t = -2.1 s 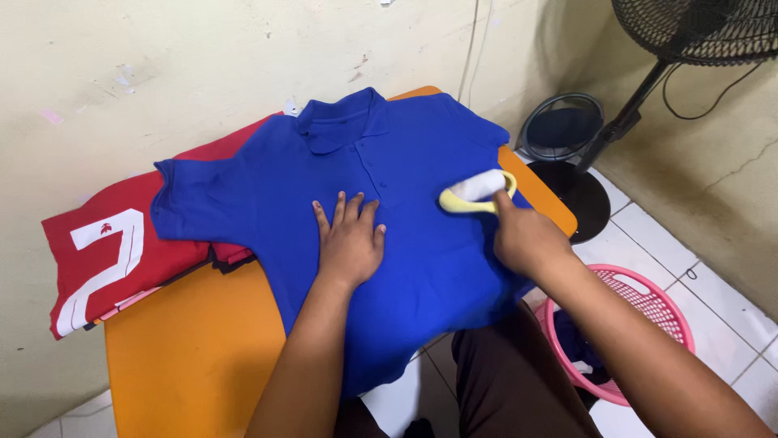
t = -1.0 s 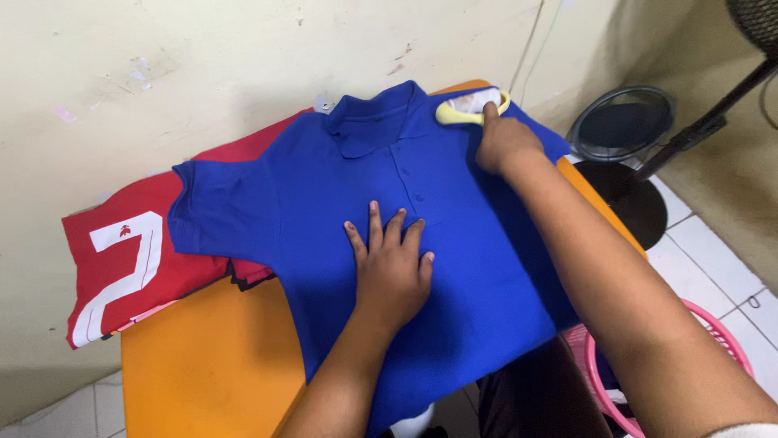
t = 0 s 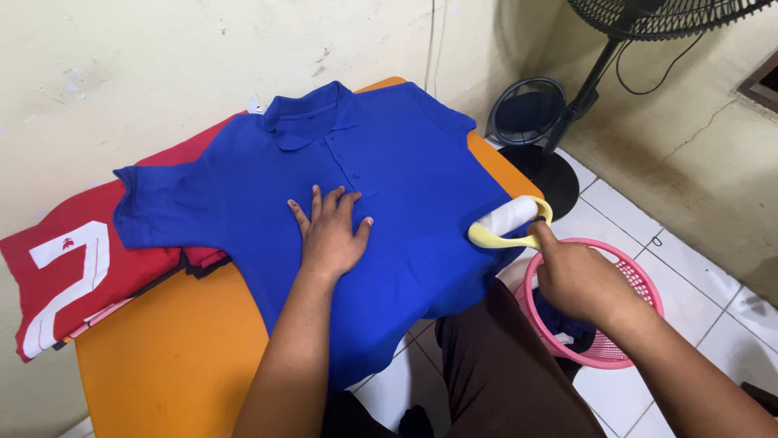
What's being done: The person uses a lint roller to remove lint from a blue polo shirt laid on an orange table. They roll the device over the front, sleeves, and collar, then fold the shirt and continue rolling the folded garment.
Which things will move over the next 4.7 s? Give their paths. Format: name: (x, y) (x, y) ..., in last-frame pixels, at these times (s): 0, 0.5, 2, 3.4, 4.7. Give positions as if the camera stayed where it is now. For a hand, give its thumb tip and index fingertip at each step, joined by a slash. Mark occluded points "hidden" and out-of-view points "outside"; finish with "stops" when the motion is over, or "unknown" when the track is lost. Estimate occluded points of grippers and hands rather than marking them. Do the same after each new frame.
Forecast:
yellow lint roller: (511, 225) (414, 173) (453, 216) (346, 121) (333, 185)
left hand: (368, 222)/(356, 195) (347, 217)/(332, 187) (369, 224)/(369, 205) (334, 209)/(337, 188) (258, 208)/(241, 180)
right hand: (546, 267)/(539, 229) (446, 205)/(437, 172) (483, 257)/(478, 215) (371, 151)/(364, 115) (358, 217)/(355, 187)

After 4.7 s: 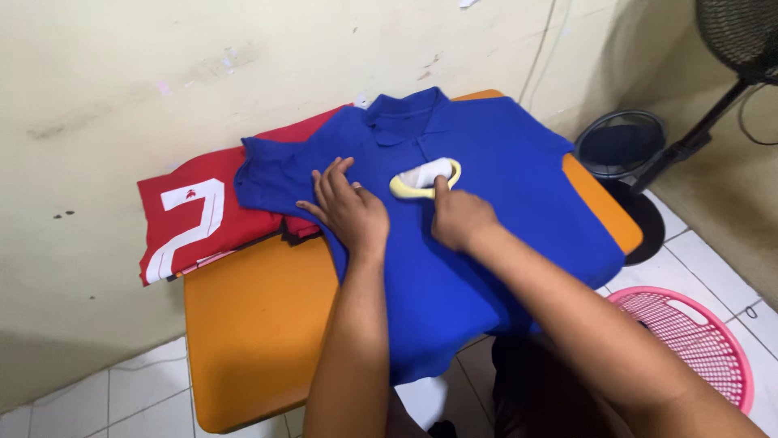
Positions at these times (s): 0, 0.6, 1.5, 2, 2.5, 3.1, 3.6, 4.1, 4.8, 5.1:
yellow lint roller: (425, 180) (397, 135) (480, 275) (526, 229) (478, 137) (461, 107) (491, 166) (532, 235) (428, 173) (408, 143)
left hand: (356, 190)/(348, 161) (363, 186)/(362, 165) (401, 206)/(386, 181) (452, 226)/(452, 197) (449, 227)/(447, 200) (449, 222)/(446, 192) (424, 207)/(437, 185) (365, 167)/(380, 151) (348, 172)/(361, 162) (352, 175)/(367, 164)
right hand: (444, 215)/(445, 186) (408, 170)/(413, 139) (505, 331)/(504, 282) (549, 268)/(551, 234) (493, 168)/(495, 142) (471, 142)/(477, 107) (510, 200)/(511, 168) (548, 286)/(558, 236) (448, 208)/(448, 179) (424, 180)/(427, 149)

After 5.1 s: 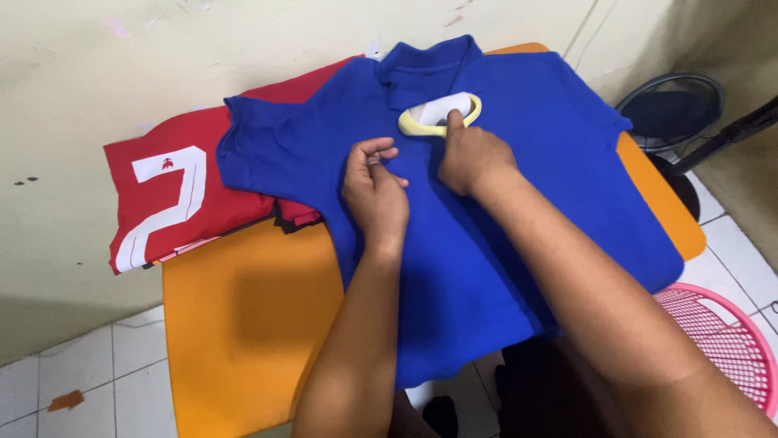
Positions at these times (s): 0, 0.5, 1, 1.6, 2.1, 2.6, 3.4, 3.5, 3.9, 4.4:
yellow lint roller: (440, 117) (447, 139) (509, 246) (566, 293) (542, 167) (496, 88) (537, 157) (551, 181) (605, 270) (590, 245)
left hand: (370, 156)/(388, 143) (381, 166)/(400, 150) (430, 184)/(439, 178) (469, 218)/(459, 203) (468, 215)/(471, 190) (489, 235)/(486, 186) (490, 237)/(481, 188) (489, 235)/(481, 186) (490, 228)/(483, 185) (488, 228)/(481, 185)
right hand: (456, 164)/(461, 124) (463, 188)/(467, 147) (535, 306)/(534, 260) (591, 357)/(599, 303) (561, 213)/(565, 177) (507, 131)/(516, 94) (556, 205)/(561, 172) (570, 230)/(576, 197) (625, 331)/(639, 275) (612, 301)/(620, 252)

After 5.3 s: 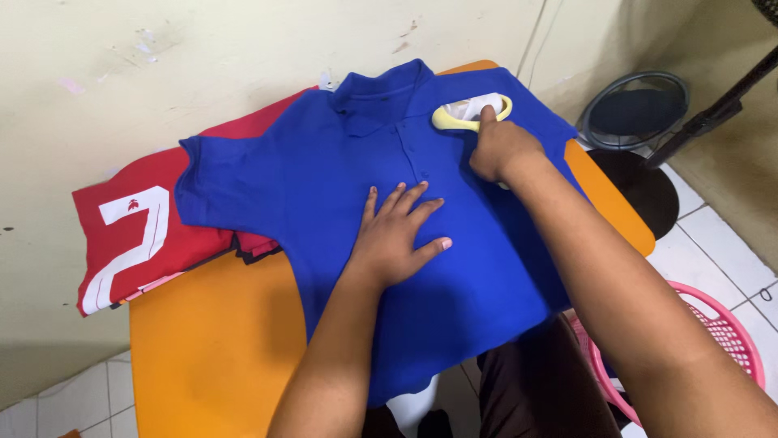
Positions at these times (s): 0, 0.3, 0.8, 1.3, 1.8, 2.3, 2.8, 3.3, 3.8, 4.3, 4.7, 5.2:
yellow lint roller: (472, 114) (477, 121) (521, 203) (564, 271) (501, 168) (473, 119) (478, 126) (511, 183) (472, 259) (363, 278) (359, 280) (376, 386)
left hand: (447, 246)/(437, 201) (448, 245)/(437, 201) (443, 240)/(438, 203) (443, 237)/(436, 202) (441, 240)/(433, 204) (441, 241)/(434, 207) (437, 231)/(427, 194) (430, 234)/(430, 226) (461, 279)/(453, 288) (385, 338)/(348, 279) (393, 335)/(377, 283) outside/(392, 401)
right hand: (486, 154)/(493, 116) (491, 164)/(499, 128) (540, 252)/(547, 212) (585, 330)/(598, 274) (519, 210)/(527, 175) (488, 158)/(497, 122) (493, 167)/(499, 134) (524, 225)/(531, 193) (462, 279)/(468, 249) (413, 252)/(385, 239) (420, 235)/(404, 203) (412, 239)/(405, 201)

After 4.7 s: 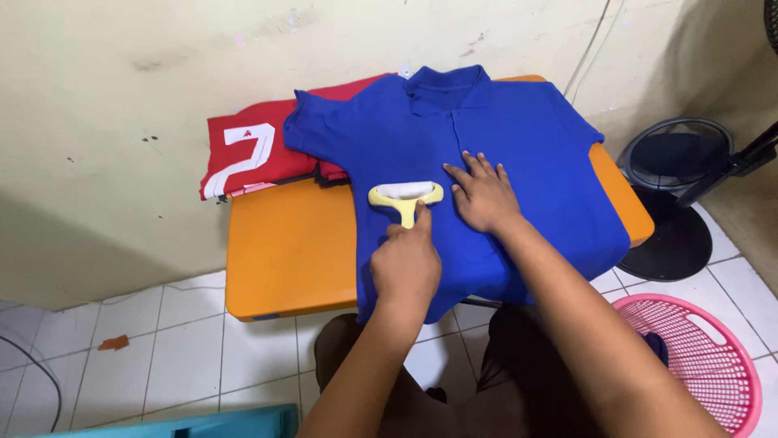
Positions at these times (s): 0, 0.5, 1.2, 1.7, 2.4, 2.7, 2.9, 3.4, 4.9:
yellow lint roller: (406, 197) (405, 263) (391, 191) (381, 250) (382, 189) (387, 229) (387, 248) (387, 186) (440, 201)
left hand: (422, 243)/(418, 203) (411, 338)/(415, 277) (397, 244)/(400, 199) (397, 326)/(393, 265) (395, 244)/(392, 196) (403, 299)/(397, 247) (399, 323)/(398, 265) (400, 239)/(397, 193) (439, 259)/(444, 211)
right hand: (454, 189)/(447, 164) (448, 191)/(448, 163) (438, 203)/(436, 178) (439, 195)/(440, 171) (433, 200)/(435, 173) (438, 196)/(435, 173) (438, 194)/(435, 173) (449, 194)/(435, 171) (518, 191)/(520, 165)

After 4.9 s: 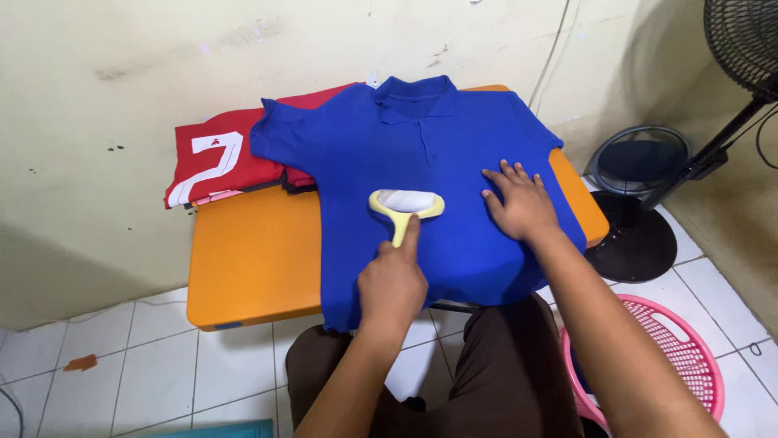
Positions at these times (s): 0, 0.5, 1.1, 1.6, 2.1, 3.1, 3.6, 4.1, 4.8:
yellow lint roller: (406, 206) (420, 150) (414, 117) (417, 153) (428, 209) (425, 129) (429, 154) (432, 192) (429, 138)
left hand: (407, 263)/(410, 215) (435, 193)/(429, 153) (426, 153)/(424, 116) (429, 196)/(425, 155) (441, 273)/(438, 216) (438, 172)/(433, 134) (450, 198)/(440, 158) (447, 249)/(432, 196) (443, 182)/(442, 139)
right hand: (485, 194)/(486, 169) (483, 191)/(486, 167) (483, 191)/(486, 167) (481, 192)/(485, 167) (477, 197)/(477, 178) (463, 189)/(465, 168) (472, 189)/(467, 170) stops

